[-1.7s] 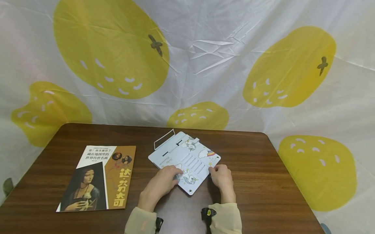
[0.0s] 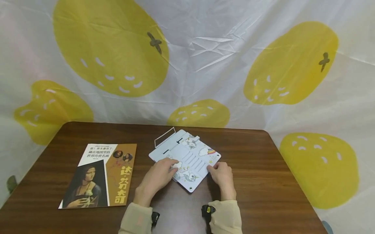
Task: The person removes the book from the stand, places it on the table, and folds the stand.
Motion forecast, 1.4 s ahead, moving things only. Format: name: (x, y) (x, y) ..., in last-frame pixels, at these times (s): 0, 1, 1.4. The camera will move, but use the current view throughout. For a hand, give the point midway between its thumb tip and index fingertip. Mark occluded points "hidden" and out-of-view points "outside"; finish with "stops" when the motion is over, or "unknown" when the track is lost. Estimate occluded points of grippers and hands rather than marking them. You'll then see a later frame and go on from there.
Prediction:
left hand: (181, 163) (172, 136) (174, 129)

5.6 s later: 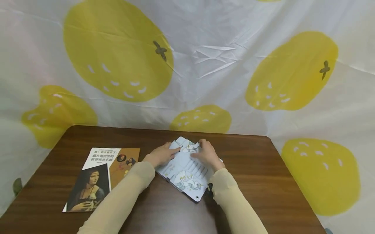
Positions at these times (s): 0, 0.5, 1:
right hand: (197, 146) (197, 147) (189, 151)

